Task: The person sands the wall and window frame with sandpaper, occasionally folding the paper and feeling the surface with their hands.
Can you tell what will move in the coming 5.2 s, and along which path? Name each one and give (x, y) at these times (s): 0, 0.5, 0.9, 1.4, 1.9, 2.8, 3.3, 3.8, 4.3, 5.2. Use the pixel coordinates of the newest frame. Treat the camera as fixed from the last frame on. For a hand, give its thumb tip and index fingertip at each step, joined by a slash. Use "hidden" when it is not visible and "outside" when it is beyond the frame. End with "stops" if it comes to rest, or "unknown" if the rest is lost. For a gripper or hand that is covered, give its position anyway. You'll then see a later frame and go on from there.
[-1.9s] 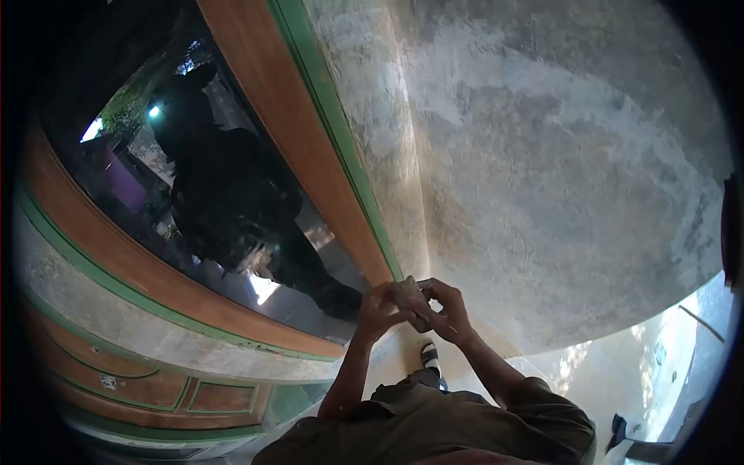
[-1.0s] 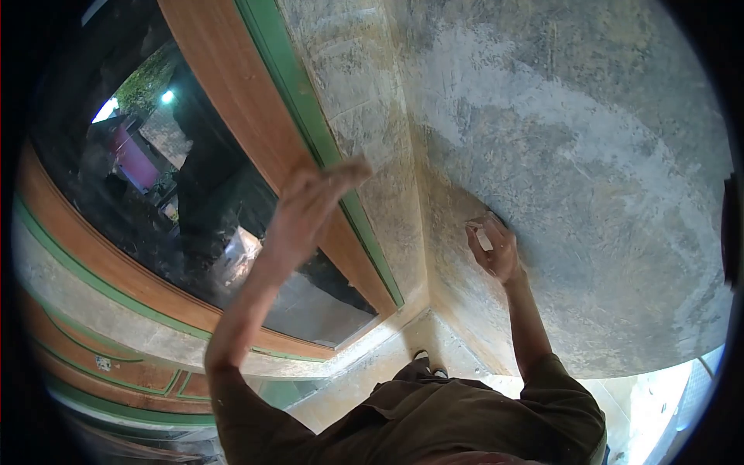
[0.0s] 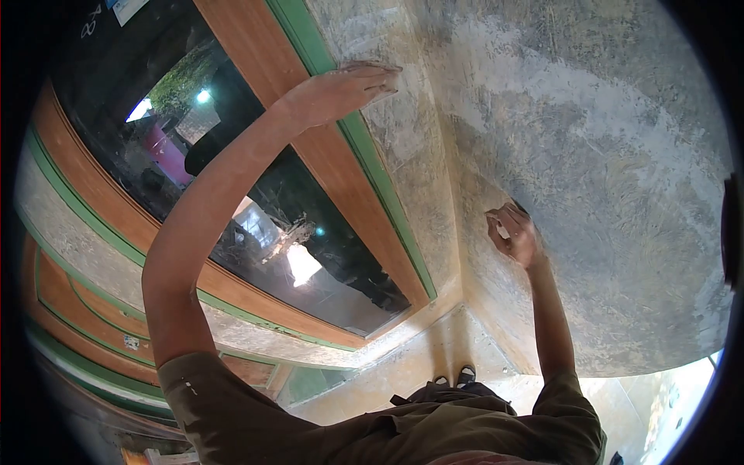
folded brown sandpaper: (370, 72) (360, 79) (371, 68) (379, 75) (377, 83) (396, 56) (373, 52) (353, 35) (321, 56) (387, 34)
left hand: (352, 94)/(390, 79) (377, 127)/(390, 88) (396, 117)/(401, 74) (396, 126)/(398, 78) (396, 138)/(395, 85) (420, 103)/(417, 57) (393, 94)/(387, 53) (372, 77)/(373, 37) (343, 98)/(346, 55) (405, 73)/(415, 30)

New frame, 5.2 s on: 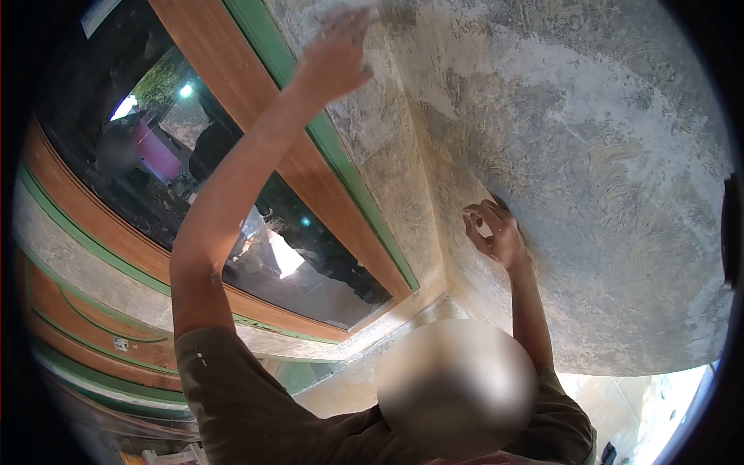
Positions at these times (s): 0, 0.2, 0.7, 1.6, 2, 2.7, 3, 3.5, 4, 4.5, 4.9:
folded brown sandpaper: (348, 20) (316, 61) (329, 68) (356, 62) (320, 78) (339, 77) (338, 68) (359, 135) (376, 150) (328, 54) (348, 65)
left hand: (369, 59)/(377, 14) (330, 114)/(332, 63) (343, 122)/(344, 72) (367, 110)/(367, 69) (330, 125)/(334, 83) (360, 132)/(354, 89) (350, 111)/(348, 65) (361, 171)/(364, 131) (380, 202)/(386, 157) (352, 97)/(345, 56) (353, 106)/(363, 68)

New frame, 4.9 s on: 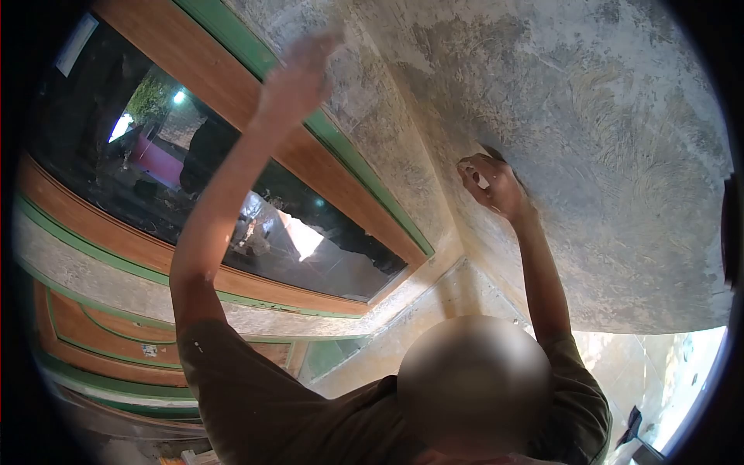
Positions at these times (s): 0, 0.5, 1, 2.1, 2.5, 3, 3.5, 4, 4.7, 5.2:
folded brown sandpaper: (315, 41) (361, 116) (370, 161) (349, 143) (360, 142) (356, 144) (369, 156) (367, 155) (359, 156) (367, 143)
left hand: (328, 78)/(331, 40) (363, 134)/(376, 121) (364, 165)/(362, 154) (345, 156)/(340, 145) (357, 158)/(351, 147) (354, 155)/(348, 145) (361, 157)/(356, 145) (358, 153)/(353, 137) (351, 155)/(346, 141) (360, 144)/(354, 130)
right hand: (464, 172)/(463, 168) (459, 172)/(459, 165) (418, 162)/(412, 157) (363, 147)/(364, 155) (373, 145)/(375, 158) (379, 144)/(379, 150) (386, 145)/(385, 146) (391, 143)/(384, 144) (382, 148)/(376, 148) (384, 138)/(379, 138)

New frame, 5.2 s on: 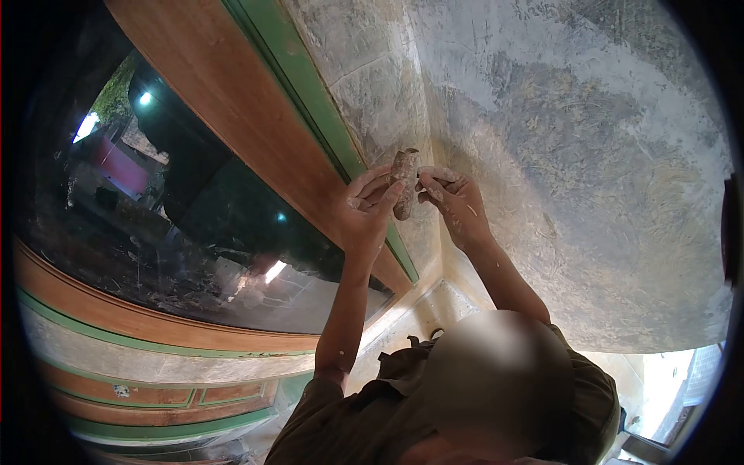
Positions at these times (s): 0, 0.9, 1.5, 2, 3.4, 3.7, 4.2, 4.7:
folded brown sandpaper: (405, 183) (408, 158) (406, 179) (400, 92) (356, 110) (370, 93) (371, 119) (388, 155)
left hand: (401, 185)/(389, 165) (399, 171)/(387, 151) (400, 196)/(376, 176) (329, 161)/(319, 142) (326, 158)/(321, 150) unknown
right hand: (426, 178)/(415, 176) (407, 162)/(402, 146) (409, 194)/(415, 143) (390, 107)/(416, 69) (371, 125)/(366, 95) (376, 124)/(368, 99) (375, 139)/(370, 106) (391, 174)/(384, 149)

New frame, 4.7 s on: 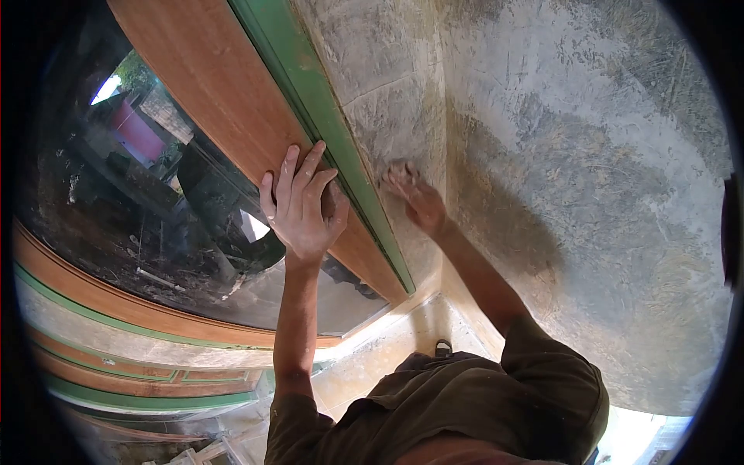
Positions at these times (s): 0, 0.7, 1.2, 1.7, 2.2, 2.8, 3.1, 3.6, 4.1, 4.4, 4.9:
folded brown sandpaper: (399, 177) (416, 137) (411, 179) (423, 95) (380, 112) (374, 130) (393, 104) (364, 138) (365, 107) (403, 188) (454, 217)
right hand: (400, 195)/(395, 171) (414, 157)/(417, 128) (411, 188)/(414, 167) (407, 139)/(410, 105) (384, 144)/(371, 112) (373, 155)/(355, 128) (388, 151)/(377, 125) (377, 161)/(368, 125) (377, 151)/(367, 109) (411, 203)/(406, 170) (531, 249)/(535, 227)

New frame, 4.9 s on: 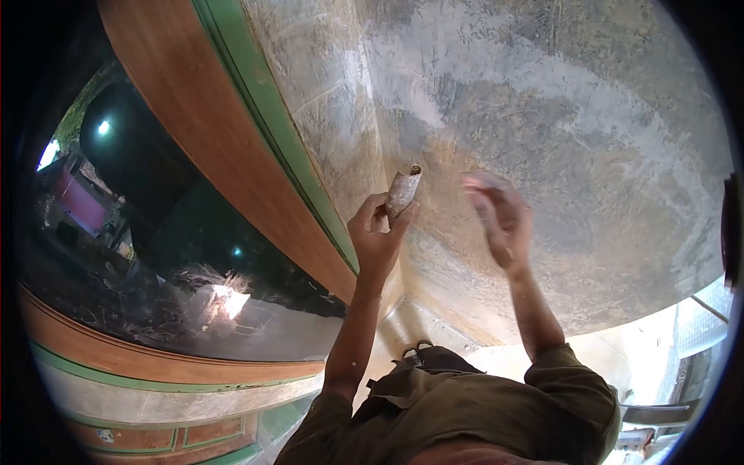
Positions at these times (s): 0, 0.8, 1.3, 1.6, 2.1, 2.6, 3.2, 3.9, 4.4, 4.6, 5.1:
folded brown sandpaper: (402, 193) (425, 138) (422, 103) (418, 96) (392, 97) (424, 143) (414, 111) (402, 104) (430, 129) (431, 120) (410, 104)
left hand: (412, 210)/(397, 201) (421, 160)/(417, 147) (448, 145)/(427, 116) (426, 118)/(416, 91) (445, 128)/(401, 97) (454, 166)/(431, 132) (461, 144)/(419, 108) (466, 140)/(412, 103) (477, 169)/(439, 123) (478, 158)/(436, 113) (473, 150)/(424, 106)
right hand: (476, 198)/(474, 179) (570, 198)/(571, 185) (590, 189)/(593, 185) (592, 192)/(594, 186) (587, 193)/(591, 177) (586, 191)/(587, 178) (576, 196)/(584, 218) (570, 185)/(574, 147) (571, 184)/(575, 147) stops

